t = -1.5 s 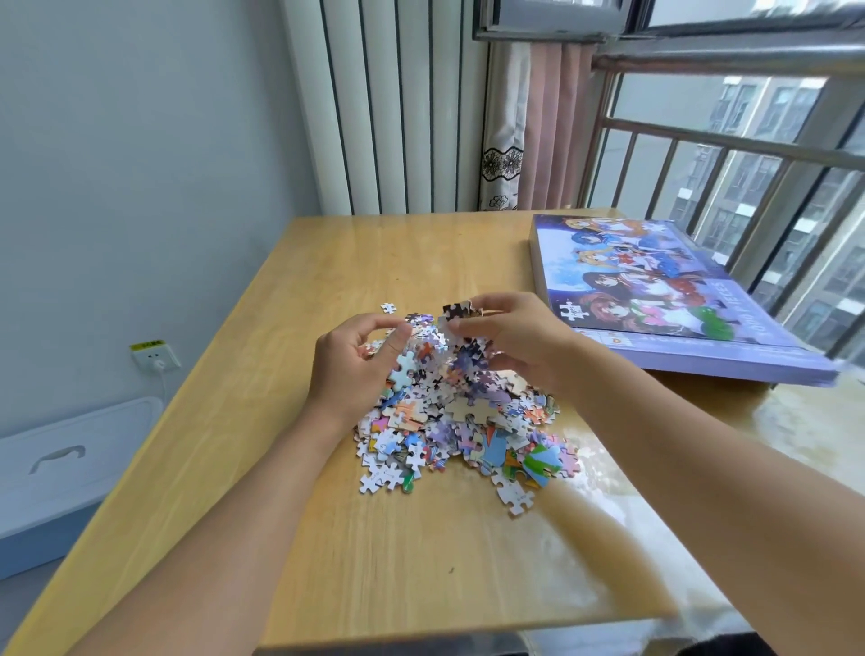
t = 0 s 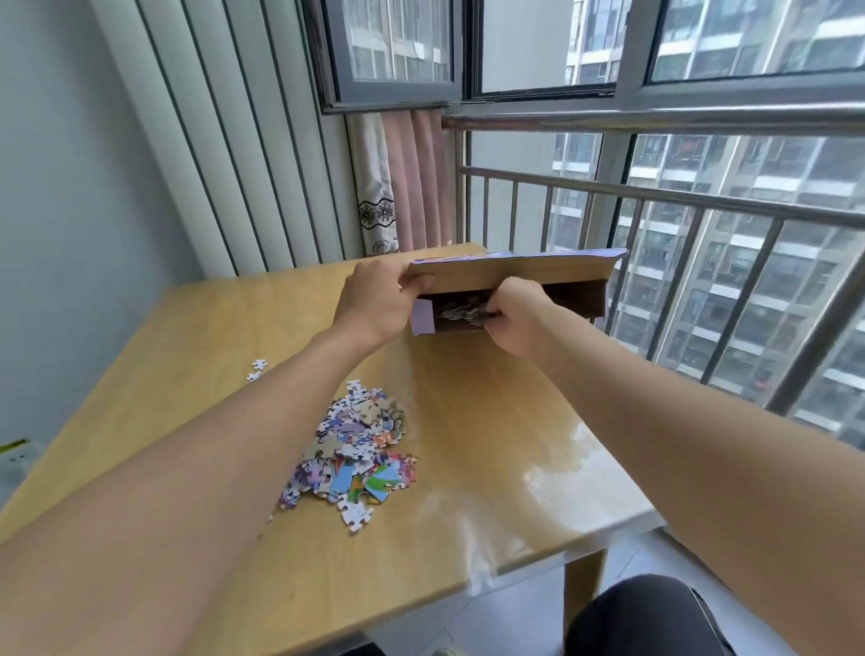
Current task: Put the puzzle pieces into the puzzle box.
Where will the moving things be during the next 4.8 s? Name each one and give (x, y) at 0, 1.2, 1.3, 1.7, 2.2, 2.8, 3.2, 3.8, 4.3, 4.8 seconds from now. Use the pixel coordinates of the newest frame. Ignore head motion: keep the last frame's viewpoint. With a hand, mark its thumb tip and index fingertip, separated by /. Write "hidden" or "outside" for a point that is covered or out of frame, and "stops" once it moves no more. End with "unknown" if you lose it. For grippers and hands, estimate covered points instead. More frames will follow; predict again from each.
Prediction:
purple illustrated puzzle box: (514, 284) (497, 282) (494, 293) (463, 315) (463, 315) (463, 315) (463, 315) (463, 315) (479, 304) (505, 280)
handful of puzzle pieces: (466, 312) (482, 303) hidden hidden hidden hidden hidden hidden hidden hidden
handful of puzzle pieces: hidden hidden hidden hidden hidden (316, 400) (323, 409) (420, 435) (480, 367) (460, 310)
left hand: (428, 274)/(428, 271) (412, 268)/(413, 269) (407, 284)/(408, 285) (360, 366)/(356, 344) (308, 473)/(271, 403) (312, 427)/(297, 381) (290, 430)/(304, 389) (369, 402)/(377, 347) (394, 306)/(399, 311) (414, 263)/(415, 272)
right hand: (497, 309)/(491, 304) (441, 342)/(437, 305) (435, 353)/(427, 342) (356, 425)/(371, 428) (288, 457)/(337, 429) (303, 427)/(327, 410) (293, 427)/(326, 413) (401, 439)/(404, 421) (467, 352)/(464, 353) (483, 297)/(484, 290)

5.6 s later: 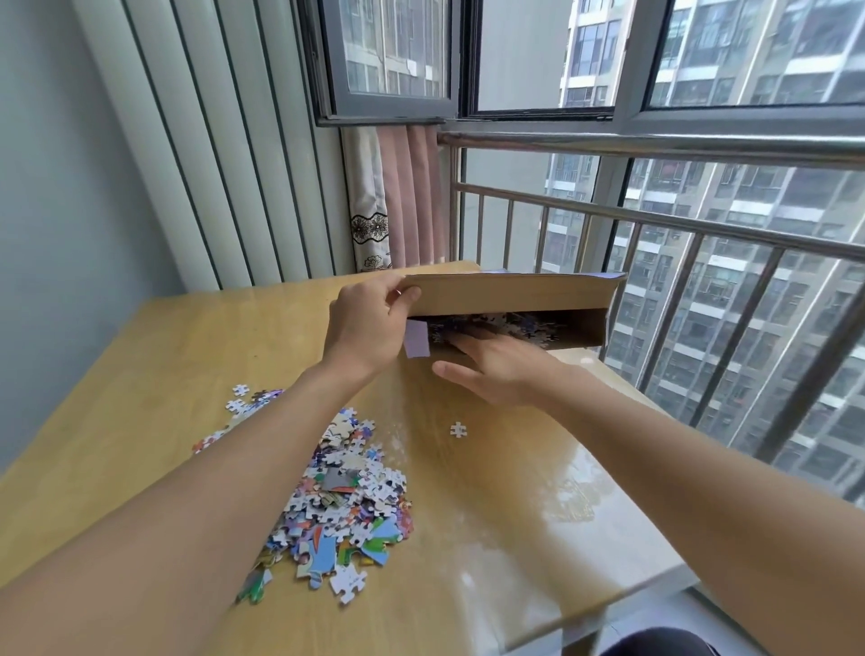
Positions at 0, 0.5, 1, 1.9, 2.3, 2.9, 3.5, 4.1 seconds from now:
purple illustrated puzzle box: (511, 306) (491, 301) (497, 308) (472, 338) stops
left hand: (414, 284)/(415, 289) (396, 278)/(395, 288) (401, 285)/(397, 299) (318, 415)/(298, 388) (314, 543)/(279, 434) (346, 503)/(302, 427) (318, 541)/(300, 418) (301, 532)/(283, 467)
right hand: (436, 360)/(444, 335) (470, 365)/(488, 326) (461, 381)/(471, 342) (386, 471)/(379, 445) (337, 470)/(357, 440) (277, 500)/(334, 481) (294, 513)/(316, 441) (322, 469)/(329, 438)

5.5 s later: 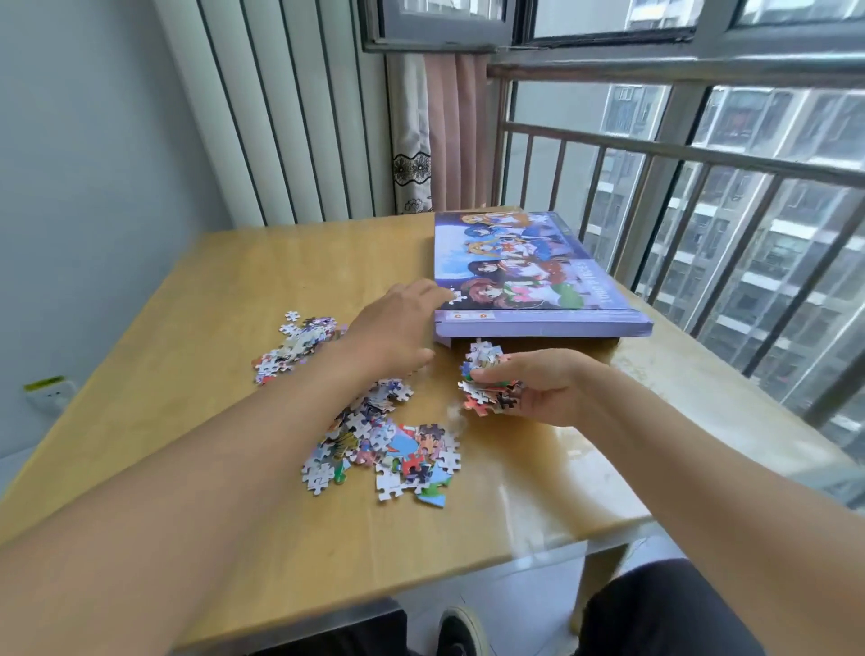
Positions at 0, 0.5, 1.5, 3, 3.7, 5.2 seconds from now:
purple illustrated puzzle box: (523, 272) (545, 250) (550, 247) (522, 261) (515, 270) (512, 274)
handful of puzzle pieces: (488, 379) (525, 294) (495, 283) hidden hidden hidden
dark puzzle piece: hidden hidden (517, 347) (517, 347) (499, 358) (420, 403)
left hand: (430, 350)/(448, 299) (465, 247)/(456, 258) (461, 229)/(454, 237) (445, 254)/(440, 254) (450, 279)/(443, 276) (410, 331)/(405, 304)
right hand: (470, 383)/(468, 380) (512, 281)/(510, 279) (505, 306)/(500, 277) (517, 363)/(530, 338) (497, 363)/(503, 352) (426, 388)/(426, 377)

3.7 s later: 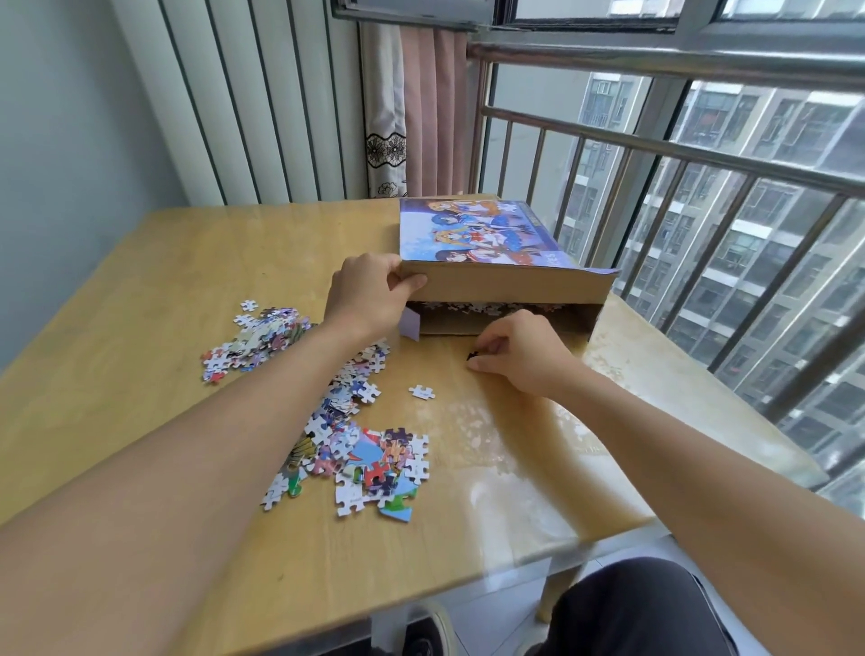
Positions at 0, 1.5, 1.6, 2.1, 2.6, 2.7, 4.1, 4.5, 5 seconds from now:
purple illustrated puzzle box: (492, 262) (488, 267) (488, 267) (488, 267) (488, 267) (488, 267) (524, 229) (521, 235) (506, 244)
handful of puzzle pieces: hidden hidden hidden (315, 395) (318, 378) (329, 375) (471, 261) (473, 272) (484, 278)
dark puzzle piece: (473, 356) (387, 404) (387, 404) hidden hidden hidden hidden hidden hidden
left hand: (423, 271)/(416, 267) (377, 326)/(373, 296) (334, 335)/(322, 302) (297, 378)/(301, 342) (270, 318)/(289, 294) (265, 303)/(300, 290) (436, 205)/(437, 204) (432, 212)/(429, 200) (428, 228)/(423, 220)
right hand: (470, 361)/(477, 349) (394, 389)/(395, 376) (385, 377)/(394, 374) (287, 379)/(319, 377) (264, 368)/(308, 361) (287, 366)/(314, 360) (504, 258)/(504, 248) (503, 292)/(494, 259) (441, 328)/(452, 291)

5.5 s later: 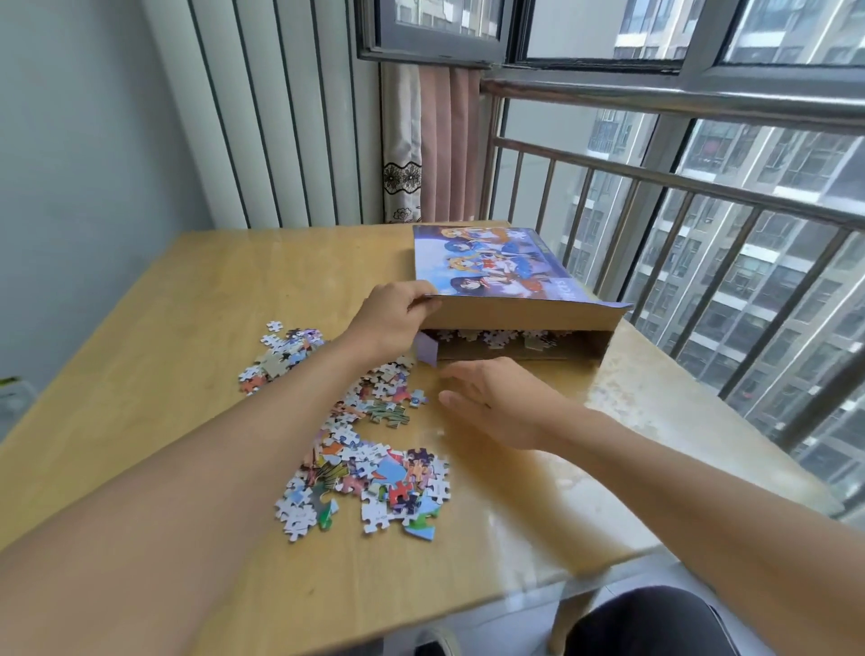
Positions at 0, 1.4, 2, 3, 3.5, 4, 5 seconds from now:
purple illustrated puzzle box: (503, 287) (504, 293) (504, 293) (524, 276) stops
handful of puzzle pieces: hidden (343, 365) (363, 390) (487, 317) (491, 314) (480, 311) (485, 304)
left hand: (434, 301)/(439, 311) (376, 385)/(326, 311) (318, 318)/(320, 292) (440, 270)/(447, 265) (442, 267)/(443, 267) (444, 260)/(443, 265) (445, 267)/(439, 276)
right hand: (440, 393)/(451, 384) (310, 339)/(332, 355) (332, 386)/(366, 372) (508, 306)/(513, 299) (518, 322)/(519, 320) (504, 324)/(493, 304) (479, 339)/(484, 305)

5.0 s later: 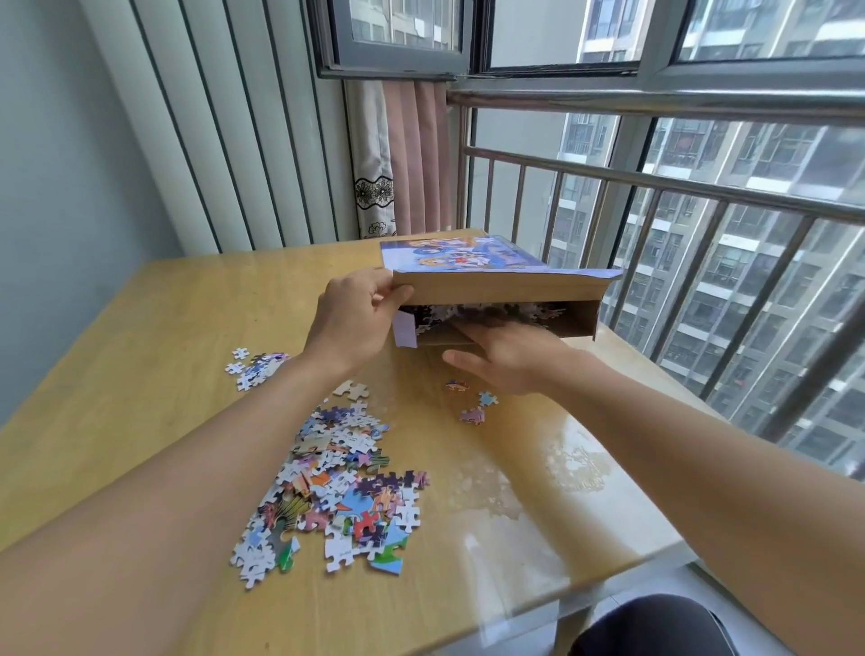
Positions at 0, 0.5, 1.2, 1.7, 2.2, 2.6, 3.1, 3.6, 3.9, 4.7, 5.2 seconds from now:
purple illustrated puzzle box: (492, 284) (495, 285) (474, 303) (474, 303) (474, 303) (474, 303) (474, 303) (474, 303) (474, 303) (474, 303) (485, 292)
pile of puzzle pieces: (324, 473) (324, 473) (324, 473) (324, 467) (320, 485) (323, 494) (326, 491) (338, 499) stops
handful of puzzle pieces: hidden hidden hidden hidden hidden hidden (305, 432) (329, 424) (321, 426) (386, 424) (482, 360)
left hand: (405, 282)/(401, 291) (410, 286)/(408, 292) (323, 364)/(330, 334) (267, 355)/(246, 338) (252, 371)/(273, 369) (265, 371)/(281, 369) (323, 472)/(325, 372) (339, 448)/(321, 377) (341, 444)/(310, 363) (346, 383)/(348, 330) (421, 301)/(415, 309)
right hand: (447, 353)/(453, 316) (445, 347)/(451, 323) (330, 430)/(338, 424) (305, 368)/(336, 355) (243, 396)/(284, 408) (284, 501)/(281, 400) (313, 447)/(314, 411) (320, 425)/(328, 421) (298, 429)/(314, 417) (372, 438)/(389, 425) (469, 352)/(475, 351)

